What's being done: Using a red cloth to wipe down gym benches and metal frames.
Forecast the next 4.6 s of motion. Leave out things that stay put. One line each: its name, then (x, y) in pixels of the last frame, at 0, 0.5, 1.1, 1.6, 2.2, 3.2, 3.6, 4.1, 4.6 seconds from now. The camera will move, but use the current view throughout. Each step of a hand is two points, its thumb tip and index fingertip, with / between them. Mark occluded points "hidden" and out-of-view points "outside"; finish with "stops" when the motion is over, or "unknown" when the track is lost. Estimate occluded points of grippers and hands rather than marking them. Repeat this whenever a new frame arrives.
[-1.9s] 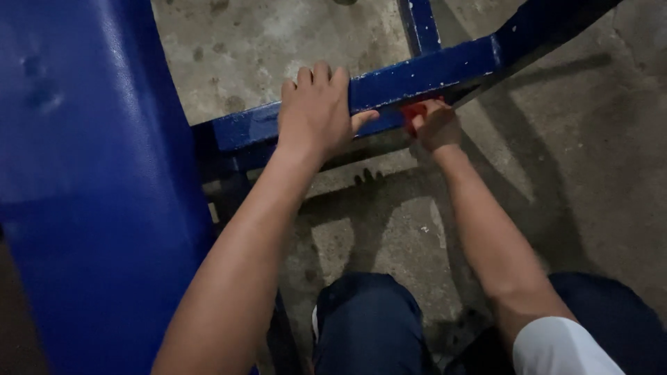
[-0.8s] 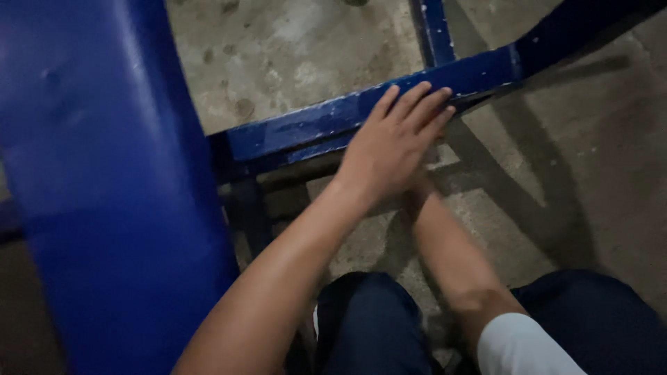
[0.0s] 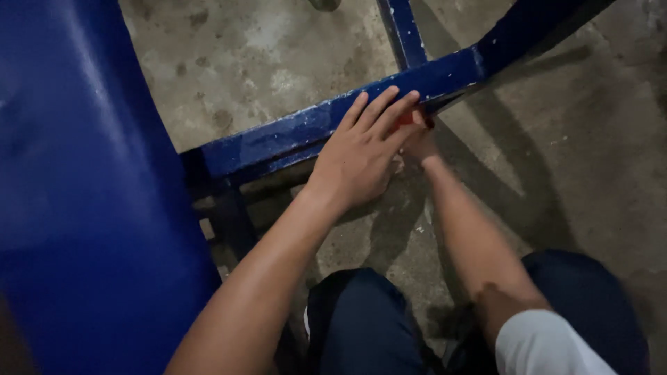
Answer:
red cloth: (411, 118) (439, 140) (484, 93) (532, 108) (274, 141) (361, 194) (427, 237) (416, 220) (452, 237)
left hand: (396, 165)/(416, 121) (393, 164)/(414, 126) (403, 162)/(427, 111) (399, 152)/(420, 102) (294, 213)/(262, 167) (309, 160)/(293, 123) (385, 249)/(363, 190) (316, 253)/(310, 235) (312, 212)/(309, 207)
right hand: (394, 120)/(404, 97) (441, 139)/(445, 131) (484, 97)/(469, 95) (492, 149)/(510, 108) (276, 185)/(265, 156) (413, 219)/(374, 144) (459, 215)/(446, 159) (456, 189)/(487, 185) (595, 88)/(622, 82)

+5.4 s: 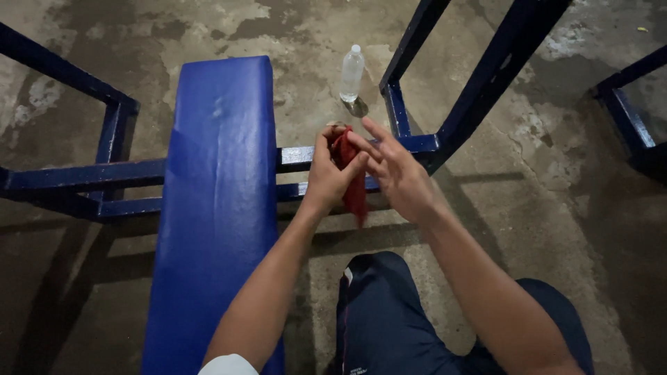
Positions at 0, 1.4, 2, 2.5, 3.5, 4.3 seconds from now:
red cloth: (351, 173) (374, 177) (374, 175) (364, 187) (227, 130) (217, 106)
left hand: (358, 147)/(346, 128) (360, 158)/(363, 139) (356, 159)/(355, 150) (339, 149)/(334, 141) (217, 190)/(189, 165) (228, 197)/(207, 176)
right hand: (383, 146)/(366, 121) (402, 160)/(402, 136) (387, 172)/(394, 167) (368, 181)/(361, 162) (209, 168)/(189, 139) (213, 132)/(192, 106)

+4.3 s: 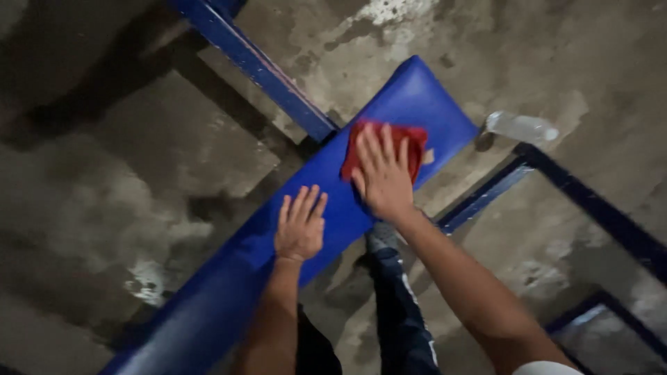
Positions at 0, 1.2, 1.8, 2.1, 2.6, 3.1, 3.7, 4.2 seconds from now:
red cloth: (385, 152) (422, 96) (456, 116) (394, 198) (456, 150) (304, 207) (321, 180) (242, 243)
left hand: (323, 219)/(325, 193) (323, 217)/(324, 191) (323, 218)/(323, 195) (320, 214)/(322, 194) (261, 295)/(248, 278) (219, 319)/(188, 309) (210, 322)/(191, 310) (201, 332)/(187, 321)
right hand: (360, 165)/(369, 128) (389, 132)/(386, 93) (449, 119)/(473, 102) (388, 199)/(420, 188) (407, 144)/(420, 121) (301, 231)/(296, 204) (315, 205)/(312, 181) (248, 262)/(237, 239)

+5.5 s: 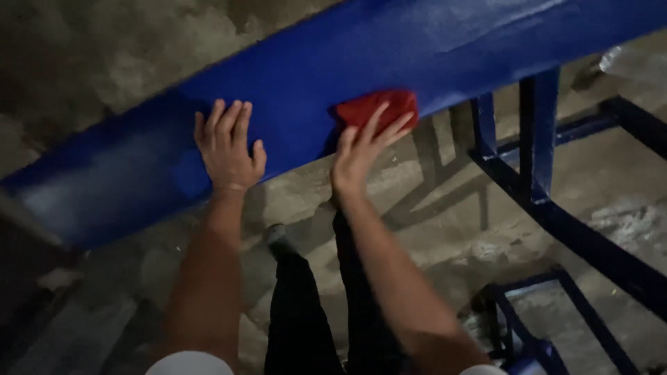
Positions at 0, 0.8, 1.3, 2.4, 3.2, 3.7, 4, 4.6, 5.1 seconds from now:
red cloth: (377, 111) (283, 139) (137, 158) (249, 77) (153, 125) (214, 162) (136, 206) (299, 139) (208, 189)
left hand: (258, 138)/(249, 108) (223, 168)/(215, 145) (81, 199)/(79, 187) (74, 199)/(65, 176) (79, 198)/(67, 177) (78, 197)/(61, 178) (78, 195)/(63, 176) (76, 196)/(64, 173) (86, 193)/(64, 176)
right hand: (359, 124)/(393, 101) (275, 166)/(258, 139) (147, 187)/(126, 159) (237, 106)/(238, 58) (155, 159)/(134, 110) (206, 175)/(205, 145) (144, 220)/(110, 208) (288, 165)/(294, 126) (196, 201)/(208, 177)

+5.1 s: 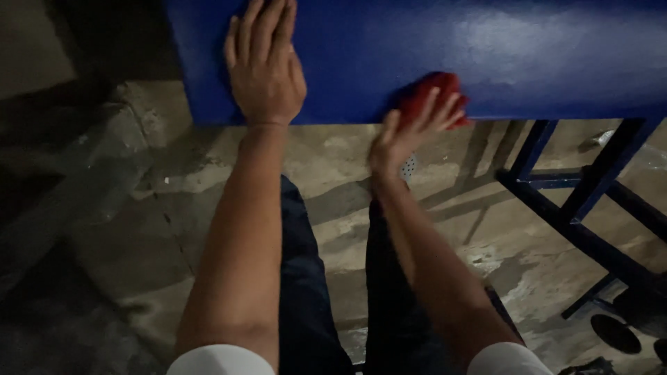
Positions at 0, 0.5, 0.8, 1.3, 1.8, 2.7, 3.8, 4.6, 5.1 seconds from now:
red cloth: (431, 102) (346, 73) (241, 65) (292, 25) (358, 6) (269, 9) (208, 90) (287, 111) (270, 116)
left hand: (287, 40)/outside (265, 56)/(272, 26) (230, 78)/(201, 31) (311, 15)/outside outside (283, 1)/outside (199, 87)/(193, 67) (277, 105)/(260, 123) (256, 110)/(256, 110)
right hand: (398, 112)/(439, 89) (313, 84)/(343, 50) (276, 43)/outside (385, 10)/outside (385, 15)/outside (374, 18)/outside (260, 29)/outside (270, 31)/outside (276, 30)/outside

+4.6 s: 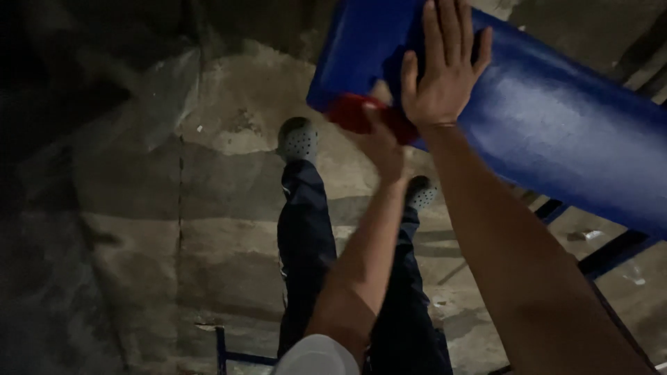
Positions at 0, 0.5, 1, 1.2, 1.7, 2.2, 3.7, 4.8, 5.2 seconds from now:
red cloth: (369, 117) (352, 115) (394, 133) (349, 107) outside outside outside outside outside
left hand: (368, 109)/(335, 116) (347, 106)/(337, 104) (423, 128)/(394, 119) (343, 106)/(321, 108) outside (426, 13)/outside outside outside outside
right hand: (408, 51)/(427, 5) (416, 52)/(433, 7) (418, 51)/(437, 8) (416, 51)/(438, 6) (414, 46)/outside (404, 57)/(455, 3) outside outside outside

